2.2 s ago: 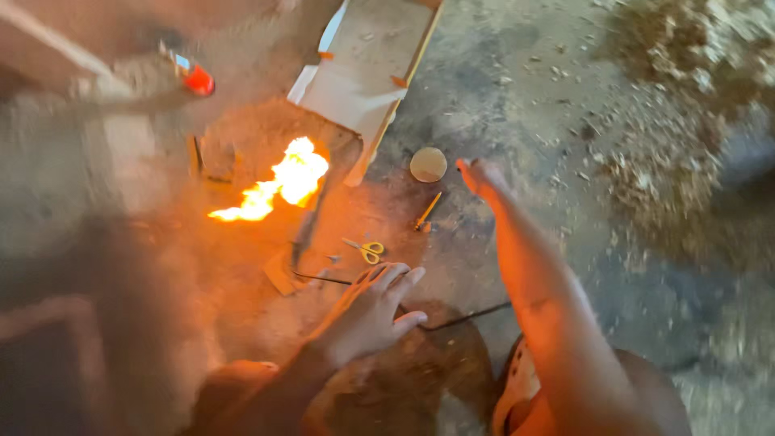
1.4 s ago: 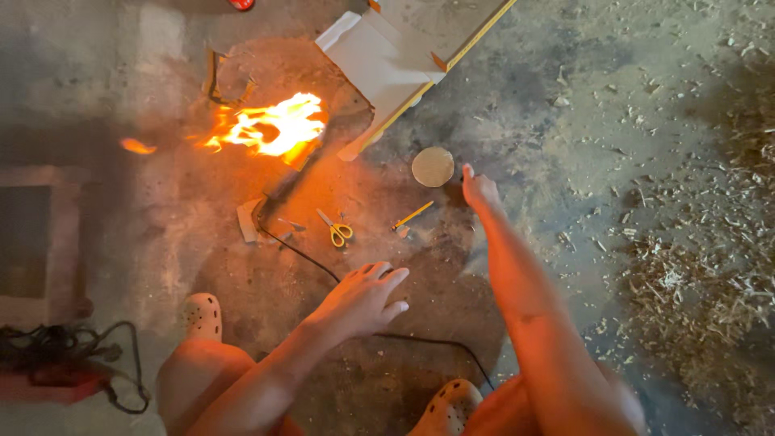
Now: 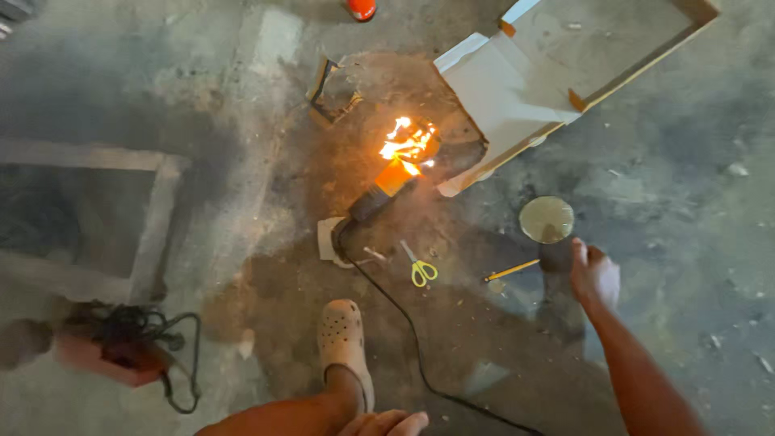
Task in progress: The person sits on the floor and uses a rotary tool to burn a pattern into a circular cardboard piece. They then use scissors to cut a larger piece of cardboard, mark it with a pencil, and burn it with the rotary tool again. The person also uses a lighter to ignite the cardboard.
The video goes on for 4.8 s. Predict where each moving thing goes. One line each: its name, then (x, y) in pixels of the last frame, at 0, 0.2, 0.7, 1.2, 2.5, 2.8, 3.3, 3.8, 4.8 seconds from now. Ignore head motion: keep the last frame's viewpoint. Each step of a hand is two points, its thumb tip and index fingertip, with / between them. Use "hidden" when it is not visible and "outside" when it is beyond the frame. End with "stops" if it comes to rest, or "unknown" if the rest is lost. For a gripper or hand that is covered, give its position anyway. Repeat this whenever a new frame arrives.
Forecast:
red lighter: hidden hidden hidden hidden (634, 354) (636, 350) (621, 347) (614, 351) (597, 330)
left hand: outside/(438, 417) outside (379, 382)/(403, 368) (385, 383)/(406, 369) outside outside outside outside outside
right hand: (576, 235)/(580, 252) (581, 241)/(585, 252) (576, 249)/(579, 263) (565, 287)/(568, 288) (659, 338)/(625, 361) (665, 341)/(632, 364) (641, 333)/(612, 356) (630, 344)/(605, 363) (608, 328)/(601, 339)

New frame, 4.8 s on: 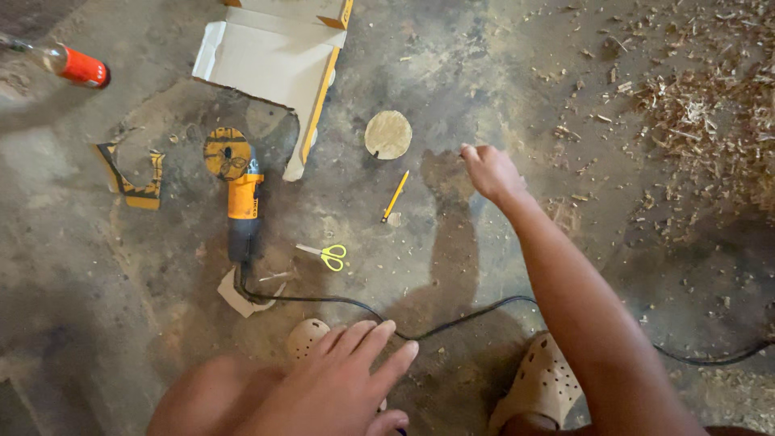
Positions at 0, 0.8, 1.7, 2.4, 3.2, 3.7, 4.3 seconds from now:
red lighter: (461, 154) hidden hidden hidden (454, 171) (460, 166) (466, 159)
round printed cardboard disc: (387, 134) (387, 134) (387, 134) (387, 134) (387, 134) (387, 134) (387, 159)
left hand: (399, 425)/(407, 347) (353, 414)/(364, 345) (398, 404)/(412, 333) (365, 364)/(392, 324) (383, 321)/(408, 302) (398, 417)/(412, 348) (377, 417)/(388, 346)
right hand: (464, 144)/(472, 159) (405, 151)/(422, 145) (470, 124)/(485, 144) (456, 138)/(467, 154) (456, 178)/(458, 181) (461, 159)/(464, 149) (406, 154)/(410, 152)

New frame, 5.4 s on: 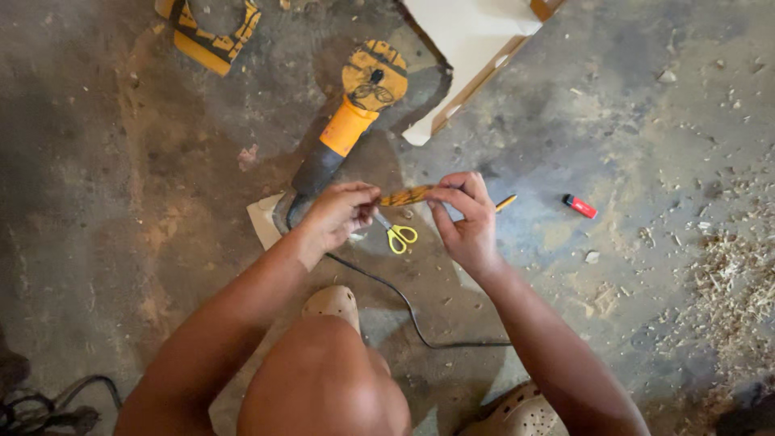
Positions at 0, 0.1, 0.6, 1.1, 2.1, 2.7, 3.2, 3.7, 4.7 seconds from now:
round printed cardboard disc: (406, 196) (397, 187) (346, 103) (296, 107) (337, 107) (339, 112) (392, 77) stops
left hand: (375, 190)/(375, 193) (361, 186)/(362, 183) (313, 112)/(311, 98) (263, 116)/(256, 105) (303, 115)/(296, 103) (306, 120)/(299, 108) (363, 83)/(358, 70) stops
right hand: (433, 202)/(431, 196) (421, 201)/(417, 194) (423, 126)/(422, 113) (394, 160)/(398, 142) (415, 147)/(424, 152) (415, 145)/(423, 149) (424, 79)/(426, 75) (418, 71)/(427, 65) (423, 73)/(429, 69)

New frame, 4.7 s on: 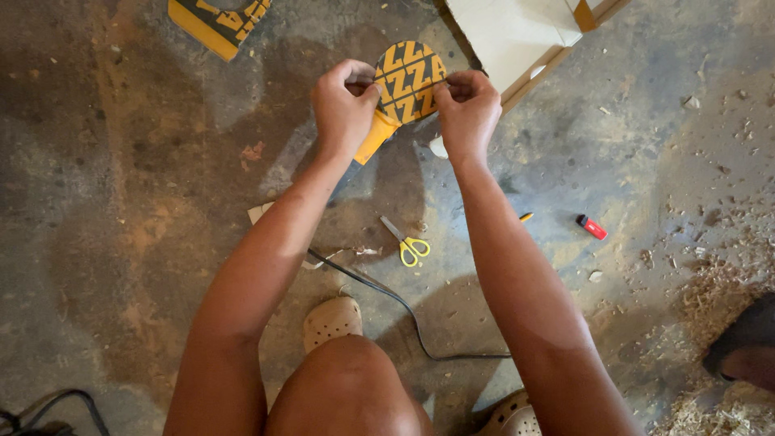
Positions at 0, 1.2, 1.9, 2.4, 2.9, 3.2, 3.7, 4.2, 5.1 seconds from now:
round printed cardboard disc: (411, 82) (511, 111) (456, 173) (467, 185) (441, 185) (443, 191) (525, 193) (556, 206) (432, 252)
orange and black angle grinder: (373, 139) (515, 201) (488, 239) (502, 250) (487, 257) (484, 260) (531, 273) (559, 291) (470, 291)
left hand: (376, 85)/(374, 76) (440, 202)/(437, 188) (429, 140)/(501, 77) (409, 117)/(510, 94) (429, 116)/(476, 97) (431, 127)/(471, 113) (369, 118)/(388, 68) (306, 128)/(336, 44) (356, 179)/(439, 247)
right hand: (442, 85)/(449, 80) (502, 226)/(499, 188) (461, 272)/(478, 234) (477, 279)/(485, 241) (470, 288)/(468, 243) (476, 291)/(466, 242) (566, 287)/(511, 255) (553, 329)/(526, 272) (465, 284)/(485, 262)

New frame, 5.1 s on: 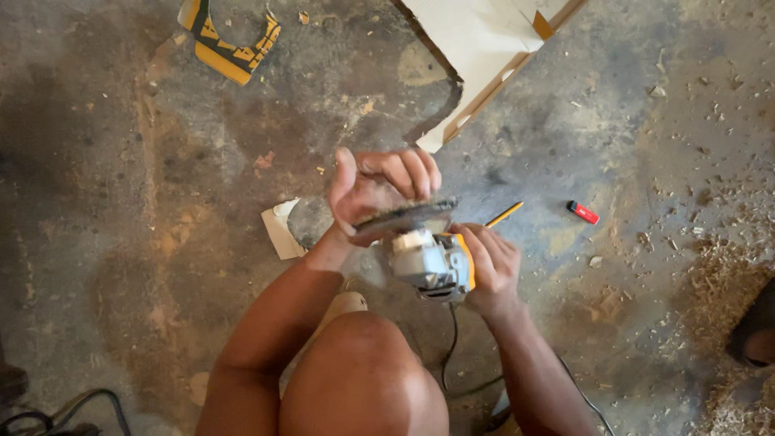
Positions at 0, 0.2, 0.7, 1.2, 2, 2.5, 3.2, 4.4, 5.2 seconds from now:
round printed cardboard disc: (404, 216) (412, 249) (416, 289) (417, 298) (461, 168) (436, 181) (408, 196) (427, 186) (423, 191)
orange and black angle grinder: (451, 263) (457, 277) (460, 300) (479, 219) (478, 243) (456, 257) (442, 251) (427, 223) (435, 230)
left hand: (330, 147)/(405, 204) (346, 189)/(414, 239) (362, 242)/(419, 282) (367, 259)/(423, 291) (342, 128)/(391, 88) (359, 148)/(410, 108) (397, 153)/(417, 160) (408, 180)/(410, 186) (415, 192)/(417, 199)
right hand: (442, 252)/(456, 227) (447, 253)/(463, 233) (443, 263)/(464, 251) (442, 259)/(454, 242) (460, 265)/(458, 215) (437, 274)/(440, 229) (457, 235)/(418, 230) (408, 242)/(423, 191) (436, 249)/(435, 210)

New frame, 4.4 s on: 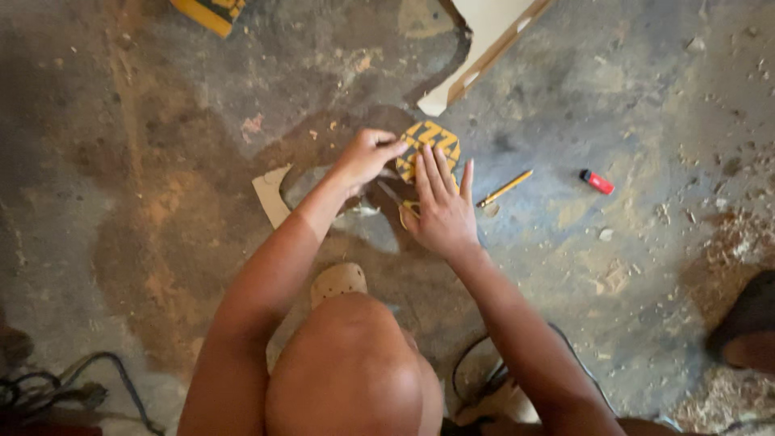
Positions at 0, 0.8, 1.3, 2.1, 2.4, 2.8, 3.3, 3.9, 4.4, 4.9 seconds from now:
round printed cardboard disc: (427, 150) (423, 156) (430, 153) (434, 167) stops
orange and black angle grinder: (426, 191) (435, 198) (444, 196) (451, 201) stops
yellow-handled scissors: (406, 208) (406, 208) (406, 208) (409, 215) (405, 217) (367, 250) (370, 215) (387, 213) (388, 200) (385, 191)
open cardboard pizza box: (490, 24) (490, 24) (490, 24) outside outside (257, 13) (237, 193) (255, 114) (238, 114) (242, 124)
left hand: (407, 143)/(409, 150) (414, 157)/(416, 164) (316, 94)/(315, 110) unknown
right hand: (404, 212)/(422, 156) (434, 220)/(434, 177) (436, 210)/(439, 207) (401, 232)/(415, 214) (403, 223)/(410, 216) (365, 259)/(362, 259) (364, 224)/(364, 233) (377, 216)/(377, 229) (378, 203)/(379, 215) (382, 185)/(374, 194)

